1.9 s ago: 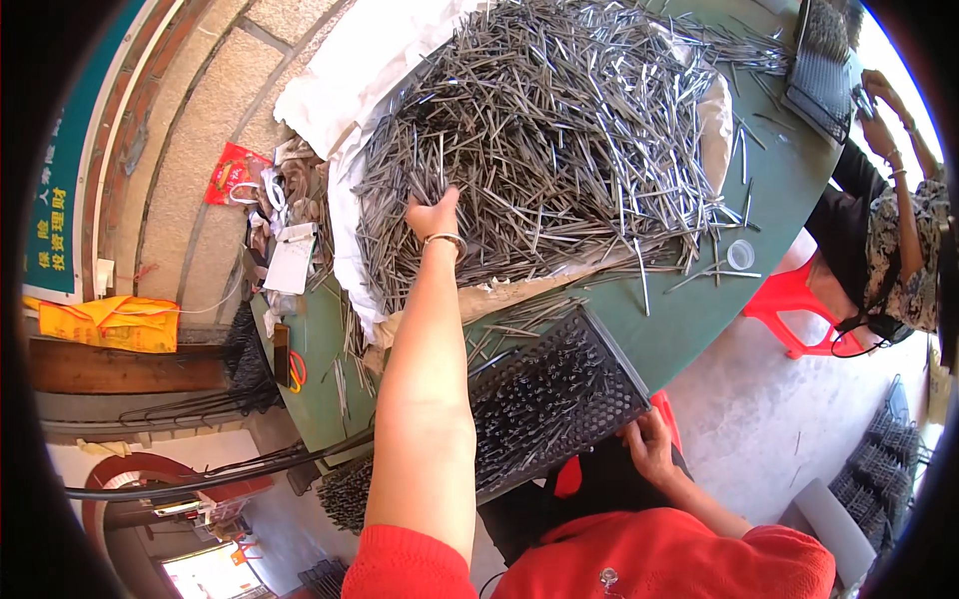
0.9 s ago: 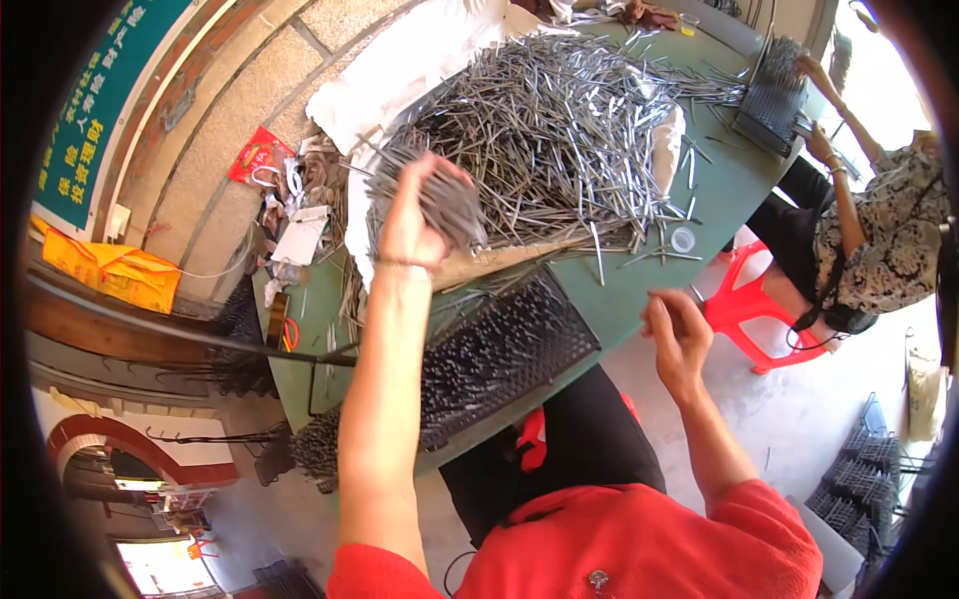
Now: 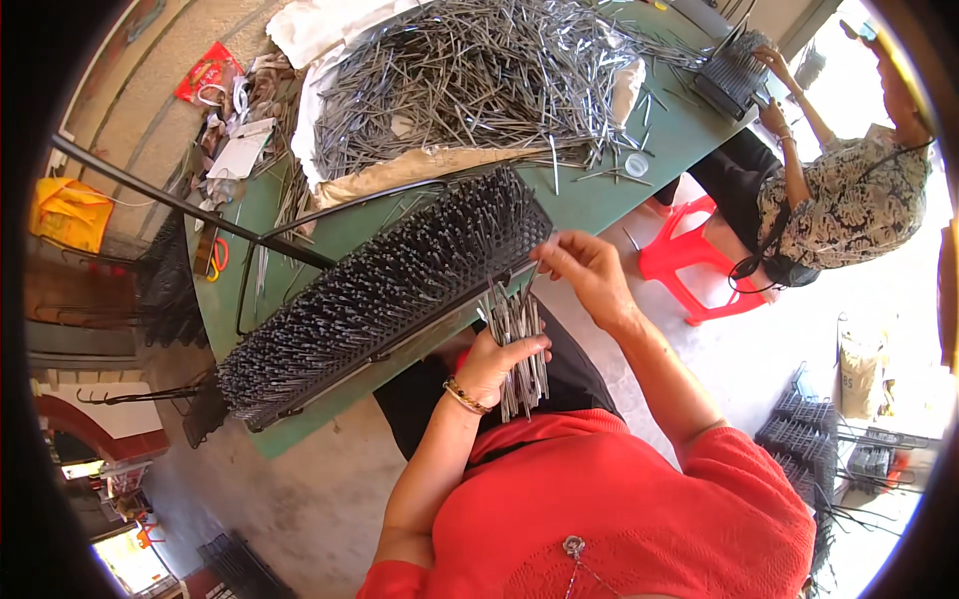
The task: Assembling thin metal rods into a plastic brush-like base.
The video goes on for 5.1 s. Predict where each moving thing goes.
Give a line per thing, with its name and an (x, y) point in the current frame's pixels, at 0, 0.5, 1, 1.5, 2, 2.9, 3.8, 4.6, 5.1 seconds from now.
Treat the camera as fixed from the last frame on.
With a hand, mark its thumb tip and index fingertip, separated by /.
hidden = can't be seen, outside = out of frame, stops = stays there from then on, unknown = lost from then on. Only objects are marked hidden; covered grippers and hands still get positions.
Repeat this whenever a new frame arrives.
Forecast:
bundle of thin metal rods: (517, 344) (519, 332) (516, 336) (515, 338) (517, 333) (516, 336) (513, 330) (527, 326) (527, 329)
thin metal rod: (530, 282) (498, 213) hidden hidden hidden hidden hidden hidden hidden
thin metal rod: hidden hidden hidden (510, 300) (518, 215) (492, 229) hidden hidden hidden
thin metal rod: hidden hidden hidden hidden hidden hidden hidden (530, 206) (505, 217)
left hand: (543, 343)/(541, 329) (545, 329)/(540, 313) (541, 329)/(537, 315) (545, 333)/(541, 315) (542, 329)/(542, 312) (540, 337)/(539, 313) (539, 326)/(537, 307) (552, 323)/(551, 302) (550, 326)/(549, 305)
right hand: (545, 250)/(541, 249) (508, 205)/(509, 178) (499, 237)/(492, 221) (519, 277)/(518, 285) (528, 187)/(528, 187) (501, 218)/(503, 204) (512, 218)/(510, 198) (536, 183)/(542, 180) (518, 207)/(519, 194)

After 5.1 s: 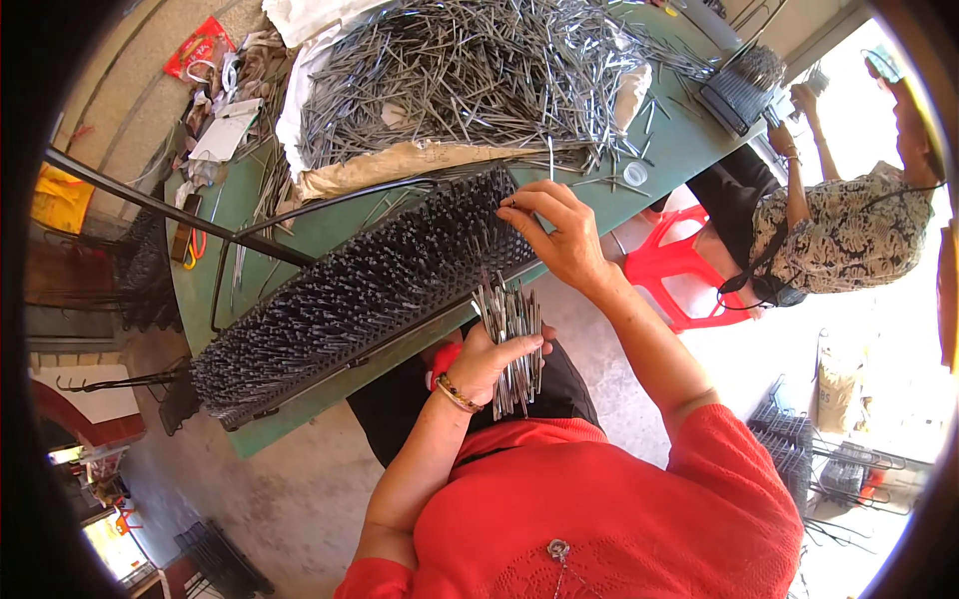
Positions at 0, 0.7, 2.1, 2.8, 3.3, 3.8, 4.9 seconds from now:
right hand: (512, 214)/(514, 201) (516, 222)/(512, 203) (512, 229)/(520, 217) (512, 230)/(518, 216) (517, 215)/(522, 203) (503, 269)/(499, 242) (509, 207)/(511, 197)

